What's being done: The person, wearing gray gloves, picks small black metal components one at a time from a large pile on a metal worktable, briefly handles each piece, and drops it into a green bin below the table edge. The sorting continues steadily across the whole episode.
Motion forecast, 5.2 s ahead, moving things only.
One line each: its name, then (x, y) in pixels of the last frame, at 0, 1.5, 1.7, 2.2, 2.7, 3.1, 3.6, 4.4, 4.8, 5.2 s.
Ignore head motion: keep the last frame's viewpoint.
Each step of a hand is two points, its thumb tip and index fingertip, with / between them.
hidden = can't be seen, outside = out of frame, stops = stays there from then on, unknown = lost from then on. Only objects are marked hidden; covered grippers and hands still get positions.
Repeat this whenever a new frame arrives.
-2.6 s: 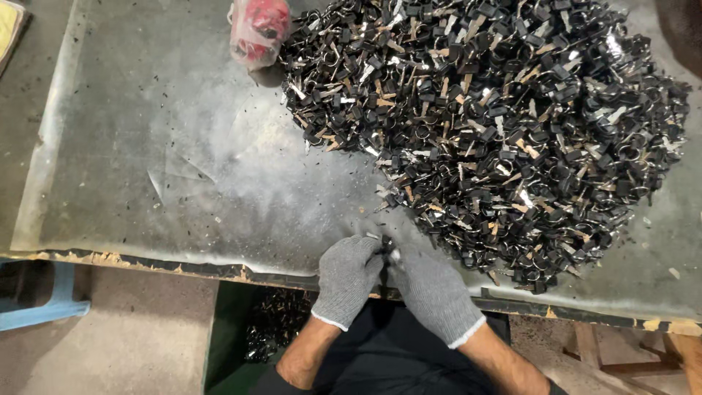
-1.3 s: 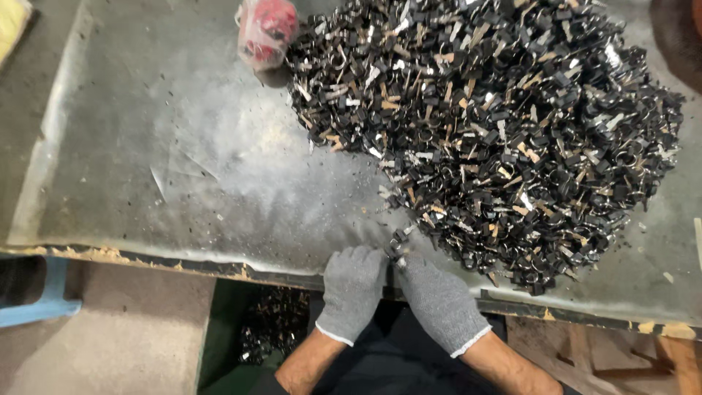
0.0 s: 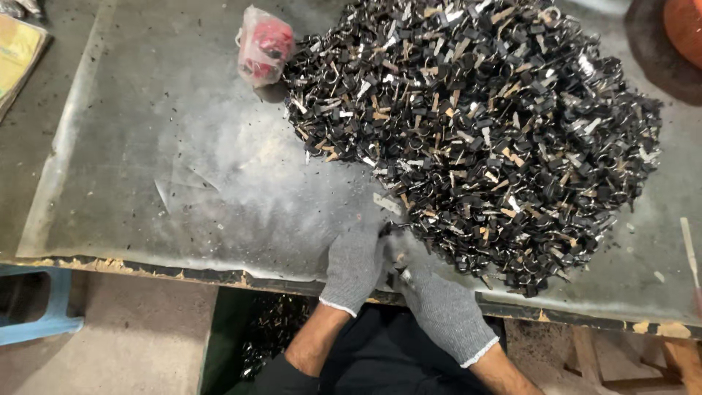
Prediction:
small metal trimming blade: (404, 274) (398, 260) (401, 260) (399, 259) (404, 247) (395, 267) stops
black-headed keys on a ring: (387, 229) (393, 251) (392, 249) (391, 244) (391, 243) (395, 246) (387, 244) stops
left hand: (386, 244)/(384, 227) (384, 265)/(386, 258) (384, 266)/(384, 260) (375, 268)/(379, 241) (377, 264)/(378, 248) (381, 273)/(378, 267) (386, 283)/(375, 280) (379, 262)/(376, 252) (380, 264)/(377, 257) (382, 260)/(380, 251)
right hand: (406, 284)/(412, 241) (408, 268)/(411, 254) (405, 269)/(415, 254) (403, 272)/(410, 254) (395, 264)/(405, 252) (400, 274)/(410, 270) (396, 271)/(405, 231) (387, 271)/(397, 245) (393, 275)/(398, 263) (408, 269)/(411, 265)

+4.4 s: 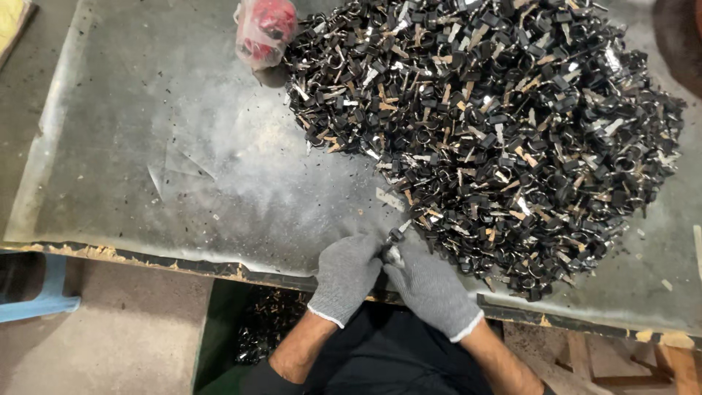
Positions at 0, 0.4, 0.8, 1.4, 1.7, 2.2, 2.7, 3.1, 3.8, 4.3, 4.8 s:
right hand: (388, 268)/(399, 242) (393, 273)/(399, 260) (409, 266)/(413, 262) (415, 268)/(415, 258) (402, 268)/(409, 257) (414, 266)/(420, 256) (404, 266)/(413, 258) (399, 267)/(411, 254) (406, 263)/(413, 248) (403, 266)/(415, 238) (403, 266)/(412, 261)

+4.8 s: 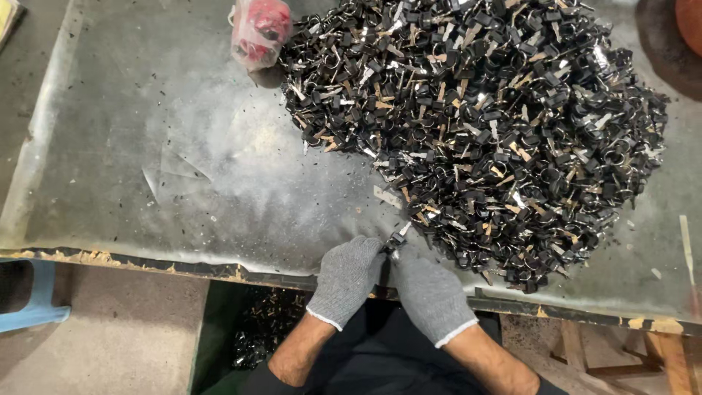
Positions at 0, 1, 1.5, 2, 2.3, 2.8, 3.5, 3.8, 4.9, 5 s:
black-headed keys on a ring: (395, 240) (389, 238) (391, 233) (393, 247) (390, 251) (393, 245) (389, 244) (389, 244) (379, 241) (376, 240)
left hand: (380, 258)/(378, 250) (380, 260)/(380, 251) (375, 260)/(381, 235) (379, 261)/(375, 254) (380, 267)/(377, 263) (380, 266)/(380, 258) (378, 268)/(374, 266) (372, 262)/(366, 257) (375, 257)/(372, 248) (373, 259)/(368, 242)
right hand: (401, 264)/(409, 259) (396, 267)/(404, 241) (403, 263)/(405, 248) (403, 265)/(410, 232) (403, 268)/(411, 264) (396, 263)/(408, 227) (396, 266)/(406, 260) (403, 270)/(410, 245) (397, 276)/(406, 260) (397, 275)/(409, 245)

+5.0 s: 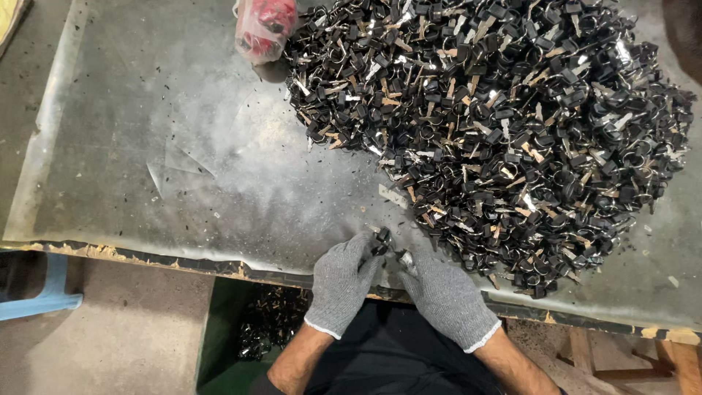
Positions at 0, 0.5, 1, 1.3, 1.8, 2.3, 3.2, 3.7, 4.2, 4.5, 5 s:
small metal trimming blade: (406, 259) (394, 262) (400, 262) (393, 262) (410, 274) (404, 273) (403, 257) (397, 249) stops
black-headed keys on a ring: (382, 240) (383, 237) (390, 245) (393, 253) hidden hidden hidden hidden hidden hidden hidden
left hand: (378, 259)/(373, 242) (376, 261)/(378, 234) (379, 265)/(375, 259) (383, 272)/(375, 271) (311, 298)/(302, 290) (410, 207)/(406, 204) (384, 261)/(381, 252) (382, 256)/(386, 245) (385, 251)/(386, 244) (388, 256)/(388, 240) (388, 259)/(388, 250)
right hand: (403, 276)/(415, 245) (406, 265)/(409, 234) (404, 278)/(408, 252) (399, 275)/(409, 264) (405, 286)/(414, 267) (406, 292)/(418, 278) (399, 270)/(414, 246) (410, 260)/(414, 252) (417, 257)/(418, 239) (405, 257)/(413, 241) (404, 264)/(415, 223)

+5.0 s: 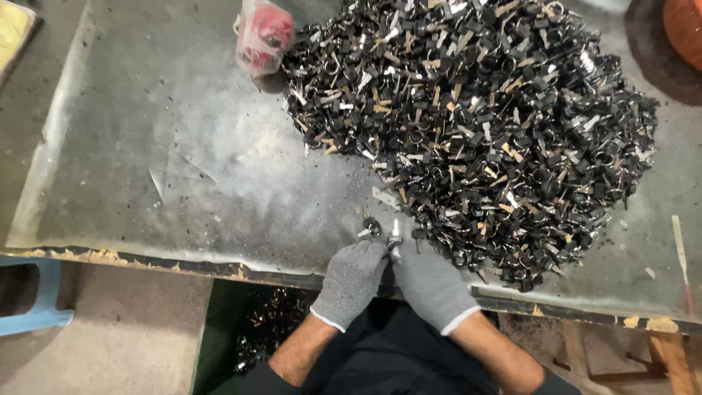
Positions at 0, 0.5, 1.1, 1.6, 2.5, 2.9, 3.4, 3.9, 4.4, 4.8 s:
small metal trimming blade: (395, 252) (392, 267) (394, 267) (399, 264) (390, 265) (397, 255) (412, 264) (391, 259) (389, 253) (387, 248)
left hand: (382, 260)/(382, 252) (377, 259)/(379, 241) (379, 273)/(388, 253) (382, 269)/(381, 258) (375, 271)/(383, 252) (386, 275)/(384, 257) (385, 261)/(377, 239) (375, 263)/(377, 252) stops
right hand: (397, 265)/(407, 226) (408, 269)/(409, 230) (404, 277)/(412, 275) (404, 277)/(413, 249) (391, 277)/(402, 267) (397, 268)/(404, 253) (407, 279)/(414, 267) (396, 273)/(403, 243) (399, 264)/(407, 249) (401, 258)/(402, 241)

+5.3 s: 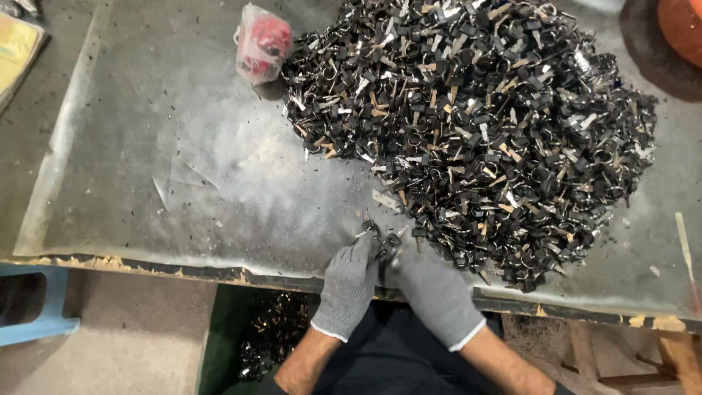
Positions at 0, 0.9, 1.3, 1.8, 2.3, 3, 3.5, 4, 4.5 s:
small metal trimming blade: (395, 261) (392, 270) (402, 267) (395, 285) (398, 260) stops
black-headed keys on a ring: (370, 228) (370, 228) (370, 228) (377, 234) (383, 239) (388, 239) (381, 240) (385, 242) (384, 246)
left hand: (371, 262)/(373, 236) (379, 274)/(375, 272) (350, 286)/(346, 278) (392, 252)/(389, 245) (378, 261)/(374, 249) (380, 257)/(377, 251) (378, 255)/(370, 233) (372, 263)/(377, 251) (376, 265)/(378, 254)
right hand: (400, 271)/(406, 254) (393, 283)/(401, 273) (403, 282)/(410, 238) (399, 300)/(408, 290) (393, 275)/(404, 264) (413, 263)/(410, 245) (396, 266)/(403, 242) (401, 266)/(408, 248) (399, 267)/(404, 249)

